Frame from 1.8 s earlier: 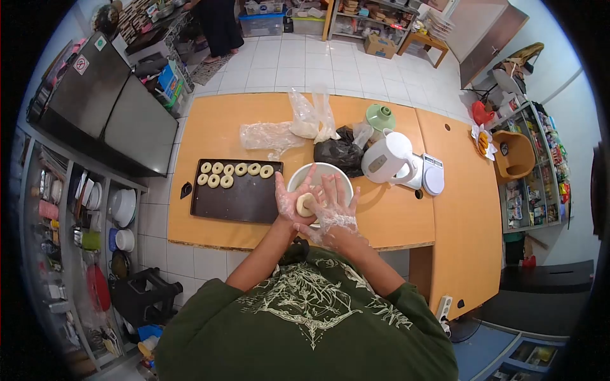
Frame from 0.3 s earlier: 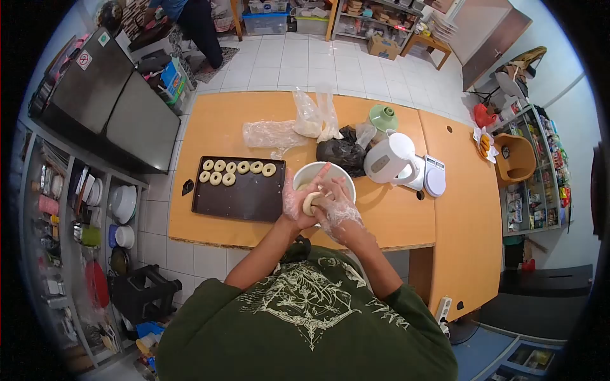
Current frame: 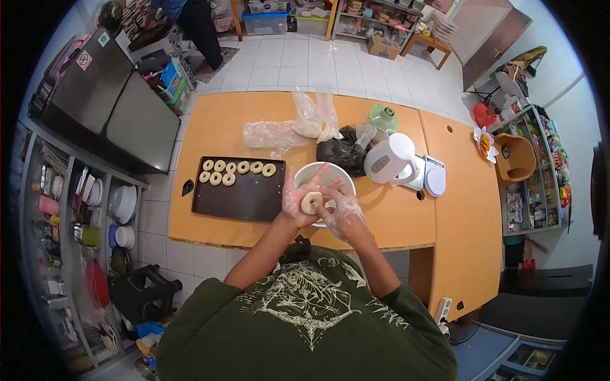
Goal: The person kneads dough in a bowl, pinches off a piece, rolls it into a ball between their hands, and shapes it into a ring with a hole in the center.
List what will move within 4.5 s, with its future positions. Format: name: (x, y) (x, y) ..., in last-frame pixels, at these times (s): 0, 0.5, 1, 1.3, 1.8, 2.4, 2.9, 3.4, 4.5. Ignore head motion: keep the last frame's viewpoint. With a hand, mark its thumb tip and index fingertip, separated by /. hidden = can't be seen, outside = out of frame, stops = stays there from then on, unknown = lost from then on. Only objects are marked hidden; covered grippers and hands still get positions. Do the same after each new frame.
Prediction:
ring-shaped piece of dough: (313, 203) (321, 191) (322, 190) (321, 189) (318, 192) (322, 192) (322, 198) (321, 189) (319, 198)
left hand: (286, 167)/(330, 164) (321, 194)/(320, 187) (311, 187)/(316, 183) (321, 194)/(321, 187) (315, 190)/(323, 188) (311, 182)/(322, 181) (313, 185)/(322, 184) (304, 183)/(321, 182) (308, 183)/(325, 185)
right hand: (318, 205)/(324, 194) (325, 187)/(328, 178) (328, 187)/(327, 176) (328, 187)/(327, 175) (326, 189)/(325, 178) (332, 183)/(329, 178) (327, 181)/(323, 185) (328, 182)/(326, 185) (325, 179)/(322, 183)

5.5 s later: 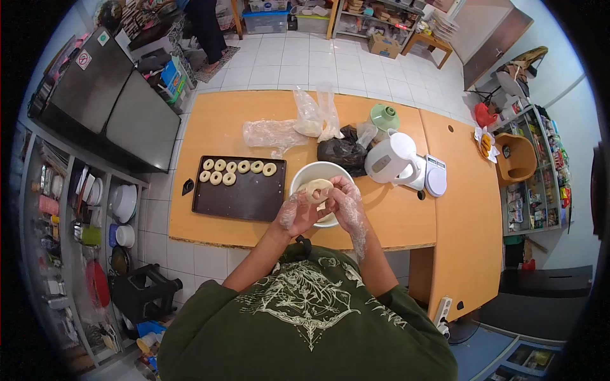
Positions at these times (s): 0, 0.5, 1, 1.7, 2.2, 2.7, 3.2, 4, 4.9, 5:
ring-shaped piece of dough: (319, 190) (320, 197) (319, 192) (318, 196) (319, 204) (319, 202) (316, 199) (320, 199) (323, 202) (320, 198)
left hand: (298, 192)/(321, 186) (305, 183)/(325, 185) (302, 184)/(321, 184) (302, 186)/(325, 186) (305, 188)/(330, 189) (311, 188)/(329, 188) (299, 184)/(325, 185) (306, 186)/(320, 184) stops
right hand: (327, 189)/(329, 184) (329, 191)/(325, 185) (322, 192)/(322, 188) (323, 192)/(321, 191) (325, 191)/(322, 195) (320, 189)/(316, 193) (326, 191)/(326, 191) (330, 189)/(321, 191) (328, 192)/(321, 187) (325, 193)/(320, 186)

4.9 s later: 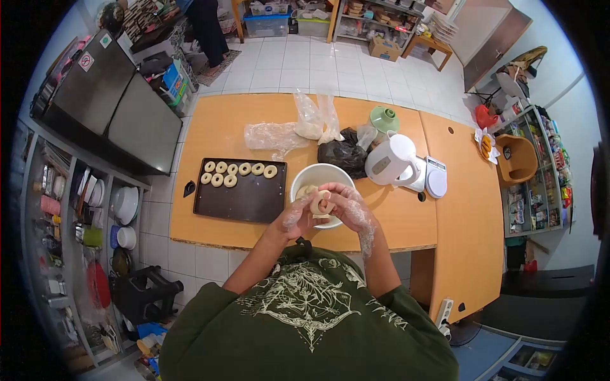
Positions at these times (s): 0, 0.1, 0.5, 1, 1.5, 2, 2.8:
left hand: (310, 190)/(327, 191) (310, 190)/(325, 190) (305, 189)/(325, 191) (303, 186)/(322, 185) (298, 183)/(320, 185) (307, 188)/(323, 189) (304, 187)/(322, 188)
right hand: (327, 193)/(320, 187) (324, 193)/(319, 187) (318, 200)/(315, 191) (317, 202)/(315, 196) (324, 197)/(318, 189) stops

